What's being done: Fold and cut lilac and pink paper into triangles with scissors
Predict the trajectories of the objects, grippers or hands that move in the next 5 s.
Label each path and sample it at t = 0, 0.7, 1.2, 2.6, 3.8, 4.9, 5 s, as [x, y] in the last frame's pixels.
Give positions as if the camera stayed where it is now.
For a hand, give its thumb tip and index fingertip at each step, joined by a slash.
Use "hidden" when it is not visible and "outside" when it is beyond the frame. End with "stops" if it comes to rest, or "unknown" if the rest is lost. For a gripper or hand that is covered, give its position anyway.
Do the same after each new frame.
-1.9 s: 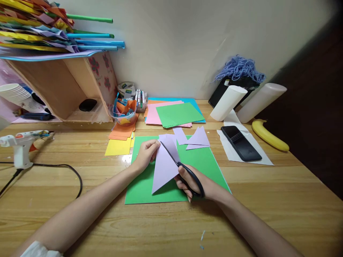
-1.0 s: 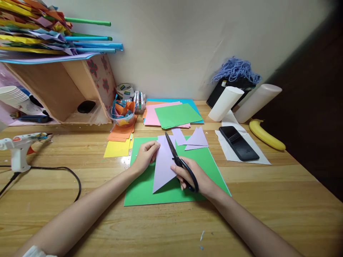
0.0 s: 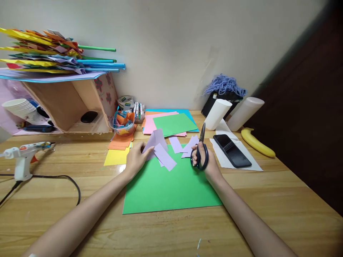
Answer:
black scissors: [200, 148] [184, 172] stops
left hand: [166, 151]/[159, 155] [161, 146]/[160, 154] [166, 151]/[161, 160] [172, 154]/[165, 162] [174, 155]/[171, 163] stops
right hand: [212, 145]/[206, 152] [201, 167]/[188, 184] [197, 168]/[188, 187] [196, 170]/[189, 187] [197, 169]/[190, 187] [190, 174]/[192, 184] [189, 174]/[192, 182]

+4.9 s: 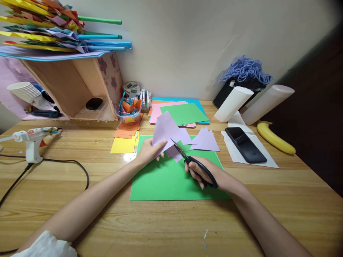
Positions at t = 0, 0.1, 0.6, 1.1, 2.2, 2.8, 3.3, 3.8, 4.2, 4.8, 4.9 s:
black scissors: [193, 163] [193, 164] [191, 163] [190, 163] [191, 164] [191, 163] [189, 166] stops
lilac paper sheet cut to a triangle: [167, 131] [167, 131] [167, 133] [168, 133] [171, 135] [172, 139] [170, 148] [169, 150] [168, 152] [168, 155] [167, 157]
right hand: [200, 165]/[200, 175] [199, 165]/[201, 174] [201, 165]/[199, 175] [200, 164]/[197, 174] [198, 164]/[198, 173] [196, 164]/[199, 172] [200, 165]/[194, 177] [197, 166]/[195, 177] [198, 166]/[192, 176] [192, 167]/[196, 175] [191, 168]/[195, 176]

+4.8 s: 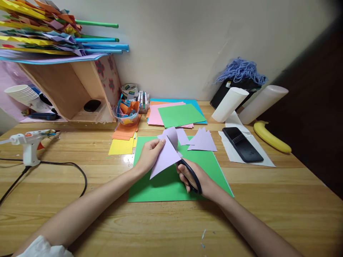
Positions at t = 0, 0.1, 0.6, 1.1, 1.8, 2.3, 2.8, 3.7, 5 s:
black scissors: [184, 168] [185, 168] [185, 170] [186, 169] [185, 169] [189, 157] [200, 151] [214, 144] [214, 144]
lilac paper sheet cut to a triangle: [165, 156] [164, 159] [165, 162] [165, 163] [165, 164] [173, 162] [205, 137] stops
left hand: [179, 143]/[176, 153] [177, 142]/[174, 153] [178, 143]/[173, 154] [179, 143]/[173, 154] [180, 144]/[173, 155] [179, 145]/[177, 154] [179, 151]/[171, 137] [180, 156]/[179, 138] [179, 154]/[181, 139]
right hand: [189, 168]/[194, 176] [188, 169]/[193, 177] [195, 166]/[190, 181] [190, 171]/[193, 179] [188, 171]/[193, 180] [192, 160]/[197, 166] unknown

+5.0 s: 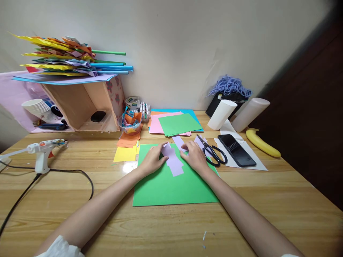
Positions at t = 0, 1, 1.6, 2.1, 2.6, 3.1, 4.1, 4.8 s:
small lilac paper strip: [179, 143] [176, 161] hidden hidden hidden hidden hidden hidden
stack of lilac paper strips: [173, 160] [169, 155] [169, 156] [171, 147] [172, 155] [169, 153] [106, 110] [127, 120]
left hand: [180, 160]/[181, 147] [177, 158]/[177, 146] [178, 157]/[175, 141] [179, 156]/[178, 147] [181, 160]/[183, 158] [179, 158]/[181, 153] [118, 118]/[116, 113] [143, 130]/[145, 130]
right hand: [195, 153]/[194, 151] [188, 167]/[188, 167] [185, 165]/[185, 156] [193, 152]/[195, 150] [186, 160]/[190, 146] [187, 162]/[182, 152] [189, 157]/[188, 151] [188, 162]/[183, 159]

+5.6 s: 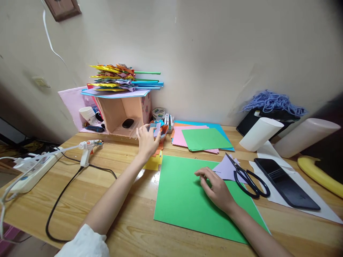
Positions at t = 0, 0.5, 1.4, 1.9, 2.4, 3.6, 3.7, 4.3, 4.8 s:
black scissors: [245, 176] [244, 169] [217, 181] [230, 178] [256, 180] stops
lilac paper triangle: hidden hidden hidden hidden [210, 169] [211, 173] [212, 173] [216, 163] [207, 162]
lilac paper sheet cut to a triangle: [226, 169] [222, 164] [205, 168] [209, 170] [198, 163] [197, 162] [197, 162] [197, 157] [205, 169]
pile of lilac paper triangles: [225, 170] [222, 166] [212, 166] [216, 174] stops
left hand: [173, 135]/[170, 133] [211, 182]/[215, 179] [215, 185]/[211, 168] [213, 186]/[212, 177] [208, 178]/[203, 163] [198, 173]/[200, 169] [198, 171]/[199, 170] [196, 169]/[201, 161] [207, 175]/[214, 163]
right hand: [214, 180]/[208, 179] [242, 167]/[244, 164] [219, 174]/[221, 172] [235, 170]/[239, 164] [226, 173]/[227, 168] [230, 176]/[236, 175] [229, 176]/[236, 175] [236, 163]/[235, 160] [223, 168]/[222, 164]

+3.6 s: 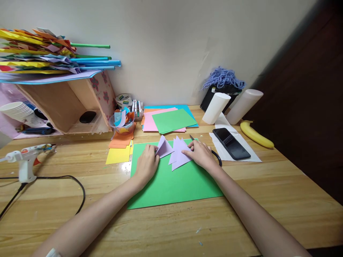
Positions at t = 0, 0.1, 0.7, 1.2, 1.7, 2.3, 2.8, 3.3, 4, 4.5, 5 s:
lilac paper triangle: [181, 155] [181, 155] [181, 145] [173, 147] [174, 146] [175, 148] [169, 148] [163, 143] stops
lilac paper sheet cut to a triangle: [164, 148] [165, 148] [163, 143] [171, 154] [171, 153] [171, 154] [164, 142] [157, 137] [159, 138] [158, 138] [155, 136]
left hand: [169, 158]/[170, 154] [168, 156]/[170, 155] [166, 155]/[171, 146] [175, 158]/[181, 146] [176, 159]/[182, 147] [183, 164]/[182, 147] [169, 154]/[175, 151] [165, 150]/[169, 150] [166, 152]/[169, 150] [167, 151]/[170, 148] [165, 150]/[167, 151]
right hand: [197, 153]/[202, 151] [196, 153]/[202, 152] [198, 141]/[199, 138] [188, 148]/[188, 145] [190, 146]/[190, 145] [189, 148]/[190, 145] [193, 145]/[196, 143] [193, 156]/[198, 150] [184, 154]/[185, 148] [185, 154]/[185, 152] [192, 156]/[196, 147]

